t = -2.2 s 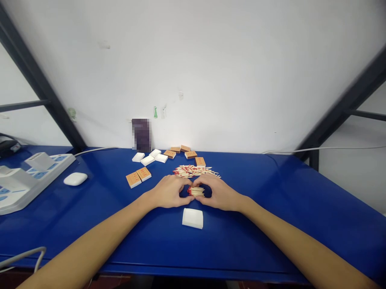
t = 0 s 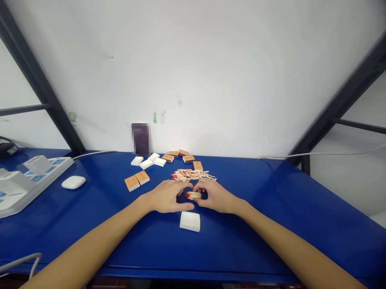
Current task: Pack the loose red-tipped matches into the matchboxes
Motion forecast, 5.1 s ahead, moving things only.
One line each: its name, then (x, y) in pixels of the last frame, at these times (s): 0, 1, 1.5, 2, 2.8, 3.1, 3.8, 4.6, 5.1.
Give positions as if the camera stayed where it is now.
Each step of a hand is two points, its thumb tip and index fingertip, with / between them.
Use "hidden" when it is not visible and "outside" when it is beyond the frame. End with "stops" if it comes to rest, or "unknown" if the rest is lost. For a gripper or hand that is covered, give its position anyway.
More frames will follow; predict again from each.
white matchbox tray: (190, 222) (192, 210) stops
bundle of red-tipped matches: (194, 195) (193, 193) (193, 192) (194, 193) (193, 192) (193, 192) (193, 191) (191, 198) (191, 204)
left hand: (192, 206)/(194, 191) (194, 203)/(197, 187) (192, 197)/(190, 196) (191, 195)/(189, 195) (190, 194)/(189, 194) (190, 193)/(189, 194) (191, 193)/(189, 194) (188, 202)/(183, 203) (188, 210)/(182, 208)
right hand: (197, 200)/(195, 197) (195, 196)/(196, 195) (193, 195)/(195, 196) (195, 197)/(197, 196) (196, 197)/(198, 198) (197, 196)/(199, 198) (197, 195)/(197, 196) (198, 204)/(198, 205) (195, 210)/(198, 210)

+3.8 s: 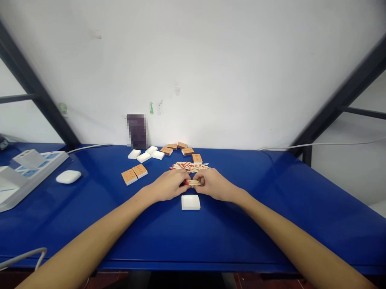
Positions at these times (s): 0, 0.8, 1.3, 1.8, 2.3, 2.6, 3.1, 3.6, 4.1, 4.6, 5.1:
bundle of red-tipped matches: (192, 183) (190, 190) (190, 196) (190, 197) (189, 199) stops
left hand: (189, 185)/(188, 186) (187, 195)/(181, 196) (187, 202)/(181, 201) (189, 203)/(182, 202) (186, 201)/(187, 198) (182, 197)/(184, 196) stops
right hand: (196, 187)/(196, 188) (197, 197)/(197, 197) (194, 202)/(197, 203) (194, 202)/(197, 201) (192, 204)/(194, 200) (197, 196)/(198, 200) (199, 197)/(197, 199) (200, 197)/(200, 201) (199, 201)/(197, 201) (196, 199)/(200, 206) (192, 204)/(195, 203)

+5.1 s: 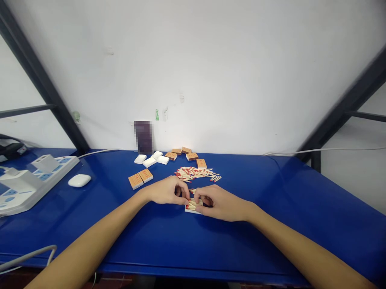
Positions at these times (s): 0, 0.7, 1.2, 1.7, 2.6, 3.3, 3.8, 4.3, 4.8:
left hand: (189, 204)/(189, 203) (190, 188)/(188, 193) (190, 192)/(189, 194) (194, 198)/(190, 199) (193, 206)/(188, 204) (193, 190)/(192, 192) (193, 192)/(193, 193) stops
right hand: (197, 209)/(201, 208) (197, 211)/(198, 205) (199, 214)/(199, 208) (203, 214)/(200, 200) (198, 193)/(196, 193) (202, 192)/(202, 194) (203, 190)/(203, 193) (207, 191)/(202, 191) (204, 191)/(204, 194)

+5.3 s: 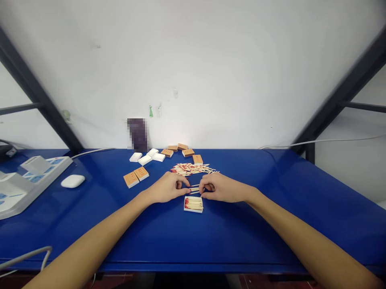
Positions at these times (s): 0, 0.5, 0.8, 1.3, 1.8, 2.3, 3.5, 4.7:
right hand: (203, 196)/(203, 197) (197, 192)/(198, 195) (198, 189)/(197, 191) (195, 192)/(196, 189) (197, 192)/(199, 190) (197, 191)/(194, 189) (200, 192)/(198, 192) (200, 191)/(201, 192)

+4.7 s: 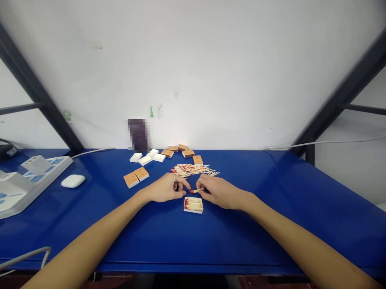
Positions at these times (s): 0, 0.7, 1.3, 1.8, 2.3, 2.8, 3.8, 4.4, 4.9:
small bunch of red-tipped matches: (196, 190) (194, 194) (192, 201) hidden hidden hidden hidden hidden hidden
left hand: (185, 195)/(191, 193) (186, 189)/(190, 190) (185, 188)/(189, 191) (187, 188)/(189, 191) (187, 188)/(189, 191) (186, 188)/(190, 191) (187, 196)/(190, 195) (186, 200)/(187, 196) (187, 198)/(178, 197)
right hand: (200, 191)/(201, 193) (199, 195)/(199, 197) (198, 200)/(197, 202) (207, 207)/(205, 209) (206, 208)/(205, 211) (200, 202)/(200, 202) (200, 207)/(201, 203) (199, 192)/(197, 191) (202, 191)/(202, 193)

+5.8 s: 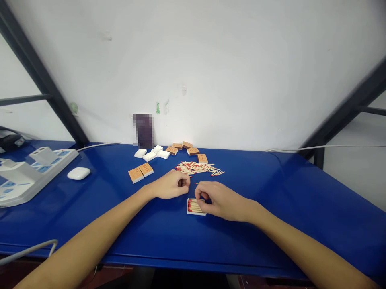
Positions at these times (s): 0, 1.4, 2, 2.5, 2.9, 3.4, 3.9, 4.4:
white matchbox tray: (196, 207) (196, 207) (195, 205) (199, 199) (201, 197) (201, 200) (197, 206) (196, 206)
bundle of red-tipped matches: (195, 206) (195, 206) (195, 204) (199, 198) (201, 196) (202, 200) (197, 205) (196, 205)
orange matchbox sleeve: (203, 158) (203, 158) (203, 158) (203, 158) (203, 158) (203, 158) (203, 158) (212, 151)
left hand: (185, 189)/(184, 191) (185, 194)/(186, 197) (185, 185)/(185, 190) (185, 178)/(184, 183) (152, 154)/(152, 154) (153, 155)/(152, 160) (194, 155)/(202, 153) (205, 152)/(209, 150)
right hand: (202, 202)/(202, 204) (201, 208)/(203, 211) (199, 214)/(191, 199) (202, 209)/(196, 199) (202, 204)/(199, 195) (202, 208)/(202, 199) (199, 215)/(197, 203) (199, 215)/(198, 202)

